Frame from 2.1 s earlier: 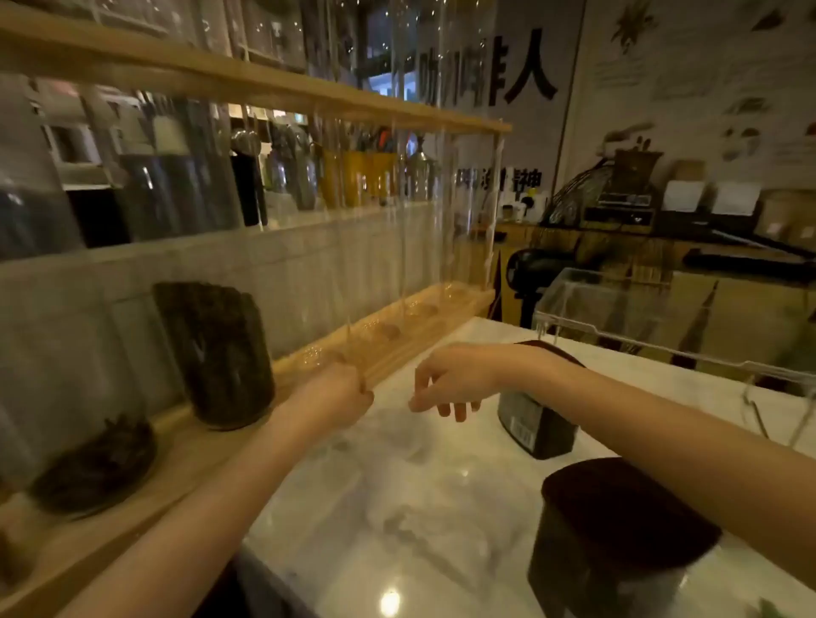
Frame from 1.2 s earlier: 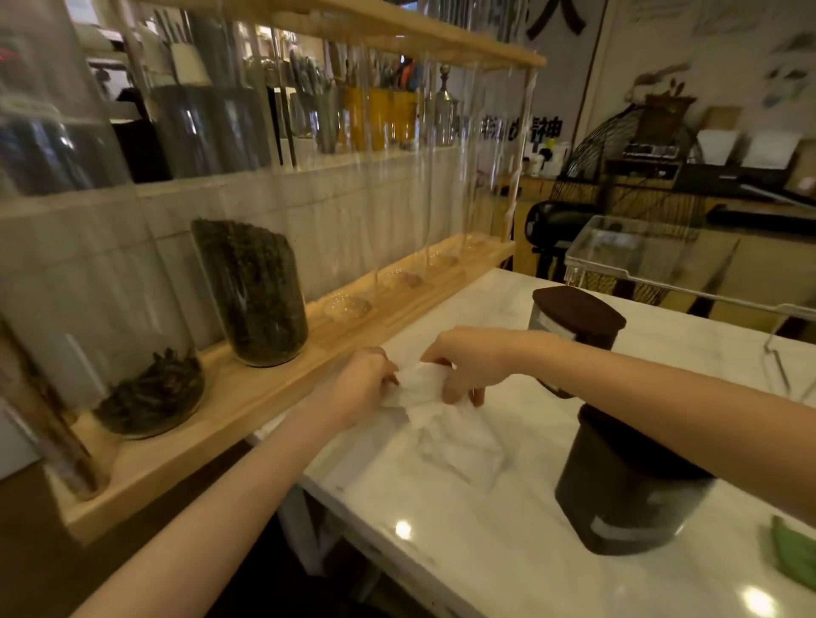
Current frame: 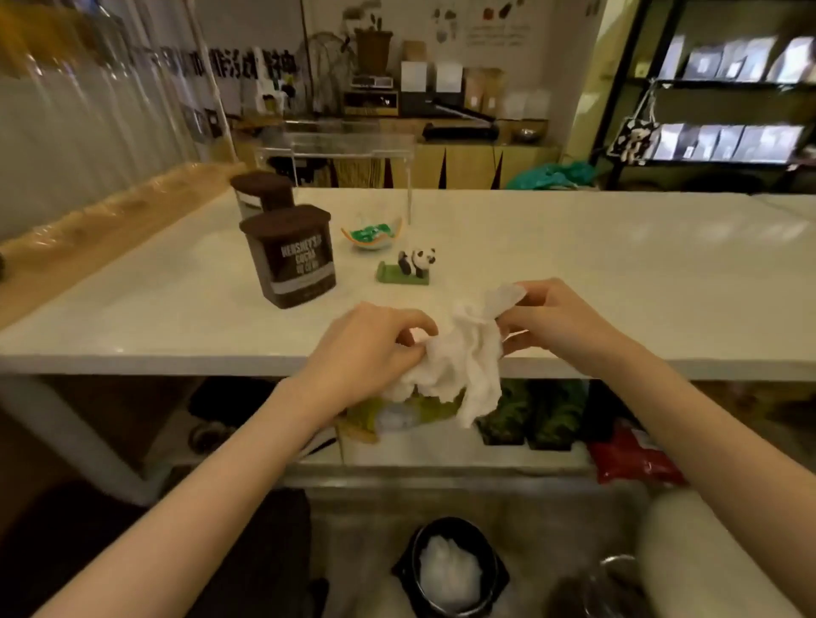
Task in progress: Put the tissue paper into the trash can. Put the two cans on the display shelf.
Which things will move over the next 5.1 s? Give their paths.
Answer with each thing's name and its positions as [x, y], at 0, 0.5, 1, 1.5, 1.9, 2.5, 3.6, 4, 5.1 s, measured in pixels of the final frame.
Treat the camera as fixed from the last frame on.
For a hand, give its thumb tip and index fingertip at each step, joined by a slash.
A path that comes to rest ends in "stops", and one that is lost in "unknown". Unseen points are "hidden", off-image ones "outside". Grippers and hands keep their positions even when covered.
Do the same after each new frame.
white tissue paper: [459, 357] [478, 552] [450, 566] [449, 561] [462, 563] [462, 563] hidden hidden hidden
brown Hershey's cocoa can: [291, 256] [291, 256] [291, 256] [291, 256] [291, 256] [291, 256] [290, 252] [287, 237] [280, 68]
left hand: [430, 344]/[444, 330] [440, 536]/[448, 537] [434, 581]/[428, 573] [443, 583]/[436, 572] [449, 550]/[448, 528] [472, 381]/[464, 345] [284, 288]/[271, 250] [282, 278]/[276, 240] [294, 94]/[269, 72]
right hand: [489, 320]/[470, 320] [516, 543]/[503, 554] [471, 566]/[469, 575] [466, 573]/[470, 562] [491, 557]/[489, 546] [529, 403]/[515, 379] [314, 264]/[311, 239] [311, 243]/[311, 230] [307, 71]/[300, 64]

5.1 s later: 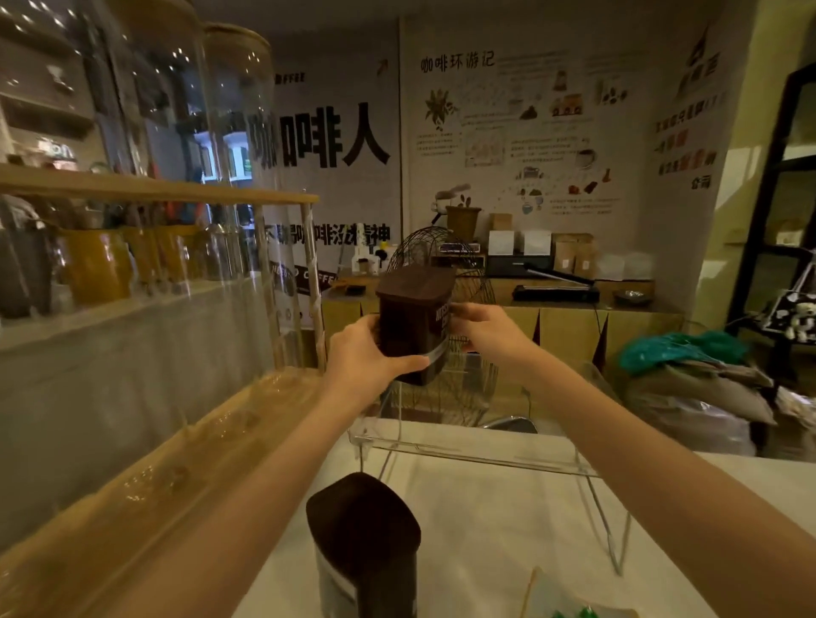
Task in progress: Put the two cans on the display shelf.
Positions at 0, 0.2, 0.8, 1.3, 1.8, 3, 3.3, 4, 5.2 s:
brown Hershey's cocoa can: [414, 322] [411, 337] stops
brown cocoa can: [365, 548] [365, 548] [365, 548] [365, 548] [365, 548] [369, 546] [394, 440] [468, 355] [466, 350]
left hand: [432, 360]/[395, 321] [429, 372]/[395, 342] [429, 370]/[392, 346] [424, 372]/[387, 347] [374, 416]/[380, 390] [381, 614]/[340, 470] [380, 494]/[362, 343] [459, 361]/[454, 325] [455, 345]/[433, 319]
right hand: [450, 319]/[438, 305] [446, 337]/[435, 326] [431, 362]/[427, 343] [432, 377]/[430, 348] [427, 546]/[413, 495] [377, 612]/[387, 522] [406, 489]/[407, 421] [475, 377]/[475, 359] [477, 394]/[485, 361]

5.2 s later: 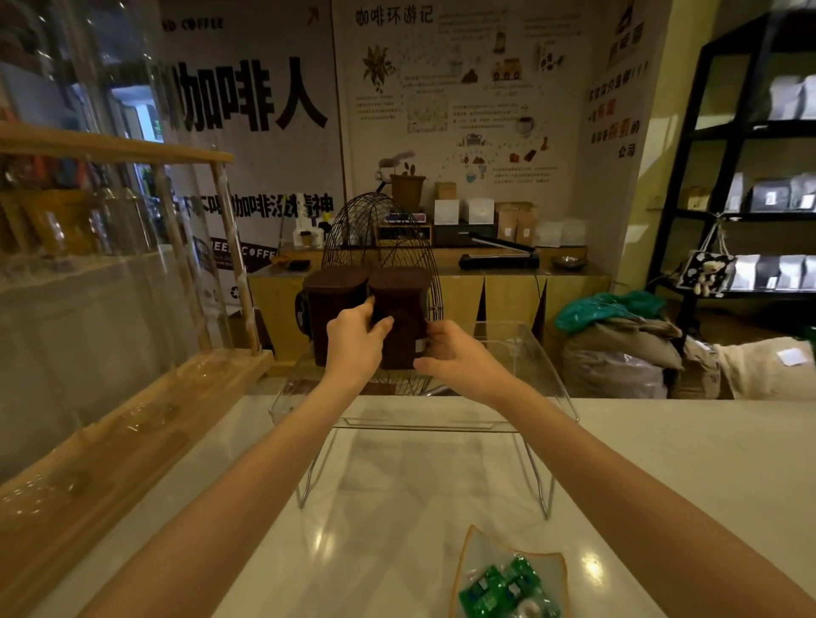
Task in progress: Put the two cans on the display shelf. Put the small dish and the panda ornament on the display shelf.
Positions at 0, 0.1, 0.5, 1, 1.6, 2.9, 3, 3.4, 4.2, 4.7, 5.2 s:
small orange-rimmed dish with green candies: [510, 586] [510, 586] [510, 586] [510, 586] outside [525, 345] [518, 338] [509, 338] [502, 335] stops
left hand: [387, 312]/[364, 286] [387, 310]/[365, 284] [392, 311]/[369, 287] [444, 383]/[424, 330] [472, 602]/[479, 582] [492, 345]/[497, 353] [492, 341]/[495, 347] [492, 343]/[487, 349] [483, 325]/[471, 342] [522, 405]/[506, 348] outside
right hand: [411, 362]/[420, 327] [412, 363]/[418, 326] [416, 363]/[411, 330] [516, 535]/[495, 498] [551, 562]/[528, 544] [541, 301]/[535, 298] [533, 301]/[530, 301] [533, 304]/[524, 313] [536, 319]/[540, 303] [626, 501]/[606, 431] outside

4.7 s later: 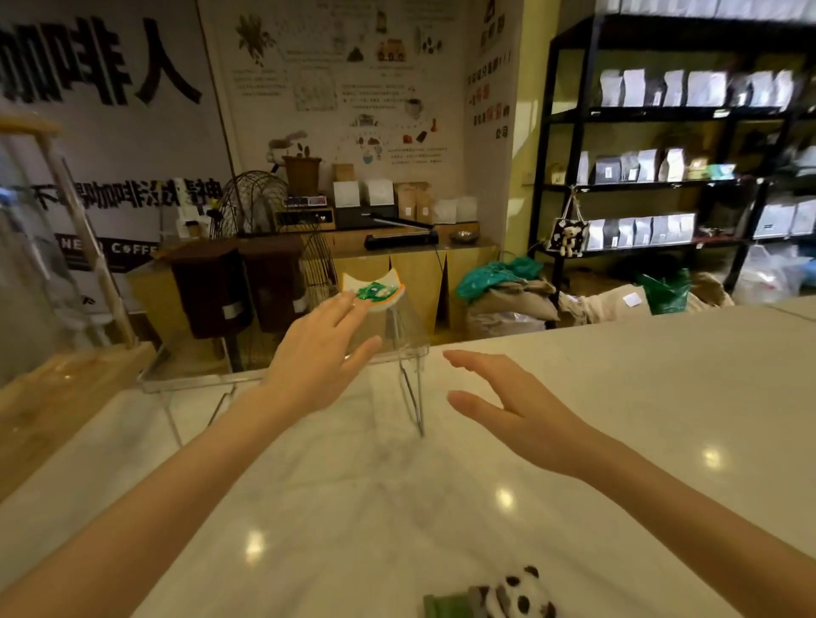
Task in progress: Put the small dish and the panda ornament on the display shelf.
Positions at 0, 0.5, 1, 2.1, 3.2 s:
panda ornament on green base: [504, 599] [504, 599] [497, 599] [401, 314] [395, 309]
left hand: [380, 335]/[367, 292] outside/[449, 514] outside/[463, 600] [361, 339]/[371, 310] [368, 319]/[372, 302]
right hand: [448, 386]/[439, 341] outside/[466, 545] outside/[482, 574] [398, 301]/[398, 279] [395, 299]/[407, 280]

